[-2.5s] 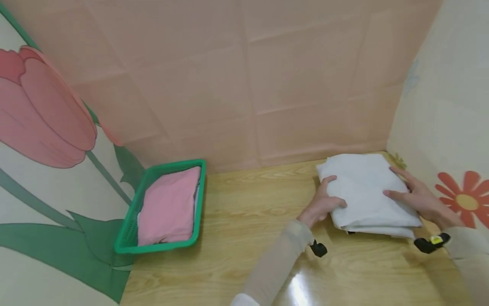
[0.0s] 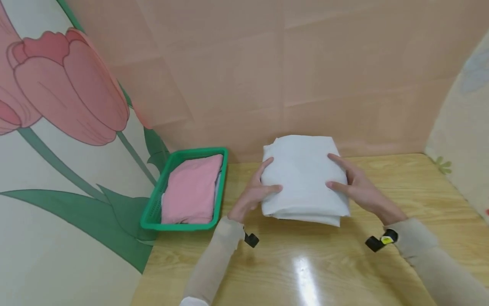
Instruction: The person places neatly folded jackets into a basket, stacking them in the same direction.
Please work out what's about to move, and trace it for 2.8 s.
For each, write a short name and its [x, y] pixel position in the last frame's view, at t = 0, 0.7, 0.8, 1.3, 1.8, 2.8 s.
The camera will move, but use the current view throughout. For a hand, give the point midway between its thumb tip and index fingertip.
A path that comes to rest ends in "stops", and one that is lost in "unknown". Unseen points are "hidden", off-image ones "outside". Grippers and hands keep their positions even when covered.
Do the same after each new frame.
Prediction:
folded white jacket bundle: [303, 178] [276, 177] [272, 177] [251, 174] [228, 173] [196, 167]
left hand: [287, 173] [259, 171] [254, 172] [234, 170] [210, 168] [178, 162]
right hand: [337, 168] [308, 167] [305, 166] [285, 164] [261, 162] [229, 159]

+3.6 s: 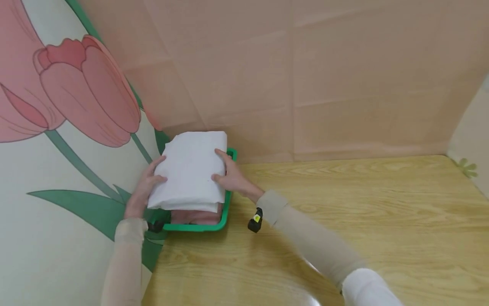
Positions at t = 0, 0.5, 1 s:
folded white jacket bundle: [191, 170] [190, 178] [195, 186]
left hand: [174, 167] [174, 174] [179, 181]
right hand: [222, 162] [222, 171] [225, 177]

